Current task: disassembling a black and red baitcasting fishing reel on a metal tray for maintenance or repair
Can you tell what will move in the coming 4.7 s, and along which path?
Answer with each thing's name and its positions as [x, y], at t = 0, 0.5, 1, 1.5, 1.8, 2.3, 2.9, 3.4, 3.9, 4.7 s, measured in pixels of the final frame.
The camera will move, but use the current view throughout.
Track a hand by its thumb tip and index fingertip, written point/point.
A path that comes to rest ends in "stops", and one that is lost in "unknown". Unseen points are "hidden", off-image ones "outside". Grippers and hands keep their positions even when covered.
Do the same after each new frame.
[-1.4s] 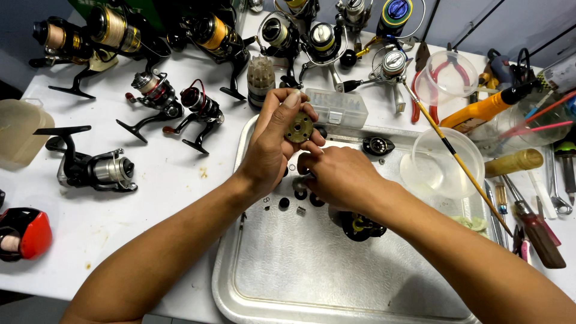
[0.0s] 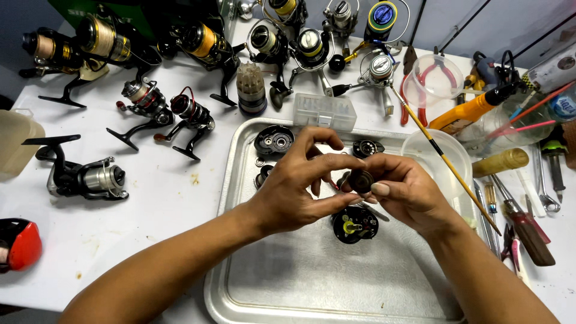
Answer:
brass main gear: hidden hidden [319, 171] [323, 164] [331, 172] [328, 175] [325, 178] [336, 173] [341, 180] [345, 170]
small brass washer disc: [361, 181] [352, 179] [354, 181] [364, 161] [357, 184] [335, 220] [341, 207] [363, 199] [363, 194] [366, 187]
left hand: [355, 197]/[362, 164] [355, 195]/[350, 162] [355, 198]/[352, 174] [316, 182]/[342, 138] [323, 186]/[357, 139] [324, 182]/[353, 128] [326, 191]/[349, 126] [345, 196]/[352, 131] [339, 187]/[346, 129] [345, 196]/[352, 148]
right hand: [376, 187]/[358, 172] [367, 182]/[353, 176] [365, 186]/[370, 170] [374, 164]/[374, 162] [369, 186]/[368, 182] [348, 219]/[345, 215] [351, 206]/[352, 203] [373, 197]/[372, 194] [375, 194]/[374, 191] [378, 184]/[375, 185]

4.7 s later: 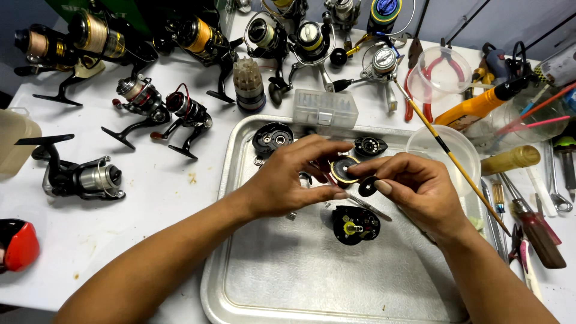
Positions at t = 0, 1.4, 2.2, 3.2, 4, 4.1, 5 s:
brass main gear: [345, 169] [336, 164] [336, 166] [341, 176] [340, 176] [341, 177] [331, 166]
small brass washer disc: [368, 186] [375, 179] [375, 162] [343, 178] [344, 182] [343, 185] [365, 163]
black toothed drag washer: [345, 168] [336, 164] hidden hidden hidden hidden [331, 166]
left hand: [345, 197]/[352, 147] [344, 186]/[336, 145] [332, 189]/[342, 149] [340, 198]/[354, 155] [336, 196]/[351, 155] [336, 197]/[351, 157] [337, 182]/[341, 145]
right hand: [380, 185]/[377, 186] [386, 178]/[383, 177] [387, 164]/[391, 168] [354, 190]/[349, 182] [348, 192]/[342, 184] [349, 194]/[342, 189] [372, 162]/[371, 151]

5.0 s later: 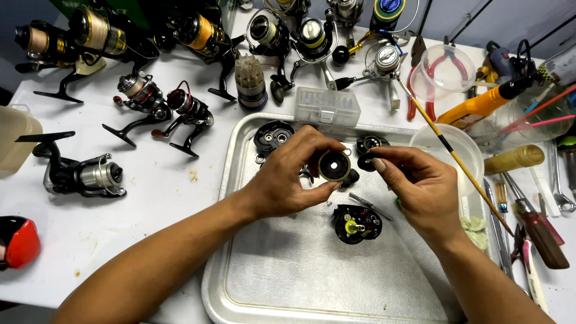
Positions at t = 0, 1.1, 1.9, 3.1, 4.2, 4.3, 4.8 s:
brass main gear: [334, 166] [333, 165] [339, 177] [343, 176] [341, 176] [341, 177] [339, 171]
small brass washer disc: [367, 162] [366, 187] [343, 178] [345, 177] [343, 177] [343, 177] [345, 185]
black toothed drag washer: [334, 166] [333, 165] [337, 177] [343, 174] stops
left hand: [340, 181]/[343, 144] [338, 183]/[340, 149] [348, 196]/[349, 164] [344, 194]/[352, 163] [344, 188]/[349, 161] [344, 188]/[351, 162] [342, 182]/[353, 153]
right hand: [374, 162]/[374, 150] [379, 201]/[382, 190] [362, 195]/[351, 177] [351, 187]/[367, 162] [346, 188]/[354, 166] [346, 187]/[357, 167] [347, 189]/[347, 182]

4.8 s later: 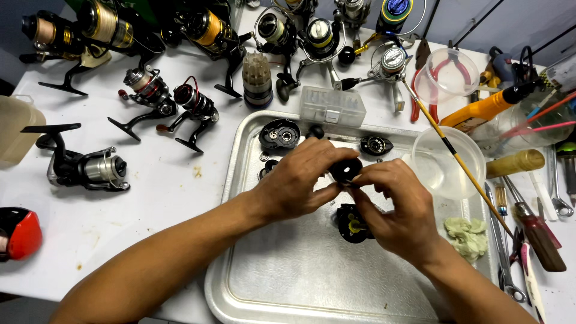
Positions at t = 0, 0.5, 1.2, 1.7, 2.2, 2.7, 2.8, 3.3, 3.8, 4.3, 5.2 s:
brass main gear: [346, 169] [324, 129] [334, 142] [365, 178] [371, 173] [373, 179] [373, 179] [370, 184] [368, 189] [368, 189] [365, 179]
small brass washer disc: [350, 184] [335, 198] [317, 215] stops
black toothed drag washer: [346, 169] [324, 129] [334, 142] [347, 155] [360, 167] [373, 179] [373, 180] [374, 184] [371, 187] [373, 187] [383, 173]
left hand: [347, 180]/[360, 152] [330, 149]/[325, 106] [343, 164]/[336, 117] [357, 171]/[364, 180] [357, 174]/[363, 159] [355, 190]/[371, 159] [354, 190]/[371, 160] [358, 197]/[375, 165] [358, 204]/[375, 173] [360, 202]/[376, 168] [356, 192]/[370, 161]
right hand: [352, 187]/[354, 180] [329, 198]/[326, 189] [337, 194]/[338, 187] [377, 181]/[373, 171] [378, 183]/[382, 174] [382, 195]/[389, 183] [379, 195]/[389, 183] [373, 197]/[381, 186] [365, 203]/[380, 186] [367, 202]/[383, 185] [387, 183]/[392, 175]

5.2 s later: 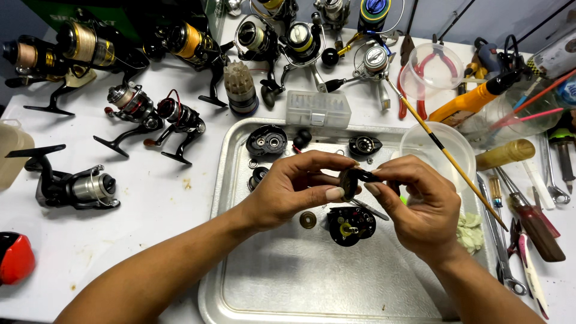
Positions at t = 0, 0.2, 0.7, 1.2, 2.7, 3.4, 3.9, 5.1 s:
brass main gear: [347, 183] [349, 184] [343, 183] [340, 181] [340, 179] [337, 174] [353, 178] [367, 181]
black toothed drag washer: [366, 176] [368, 174] [389, 158] [385, 161] [373, 165] [375, 164] [385, 180] [389, 185]
left hand: [339, 196]/[352, 164] [339, 192]/[352, 164] [322, 183]/[353, 159] [321, 177]/[350, 158] [320, 176]/[347, 151] [320, 174]/[341, 154] [353, 192]/[355, 167] [366, 185]/[371, 149]
right hand: [371, 185]/[375, 176] [372, 183]/[379, 176] [400, 162]/[404, 158] [395, 167]/[397, 161] [385, 168]/[387, 168] [386, 166]/[388, 166] [387, 184]/[395, 181] [403, 216]/[414, 197]

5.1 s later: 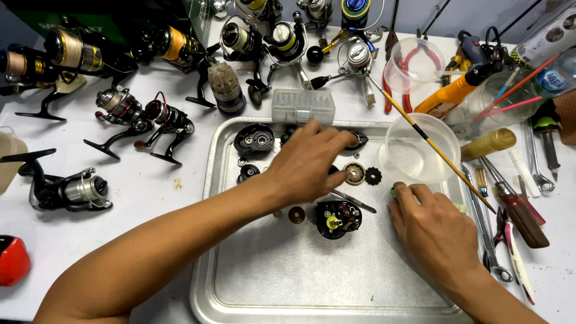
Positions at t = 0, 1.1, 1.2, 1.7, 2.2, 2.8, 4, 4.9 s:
left hand: [351, 177]/[355, 141] [266, 161]/[267, 153] [265, 159]/[264, 152] [268, 218]/[271, 197] [257, 219]/[261, 199] [262, 212]/[267, 196] [273, 204]/[269, 184] [278, 208]/[279, 191]
right hand: [389, 206]/[400, 187] [369, 186]/[375, 168] [371, 184]/[375, 169] [366, 179]/[369, 163] [363, 182]/[366, 168] stops

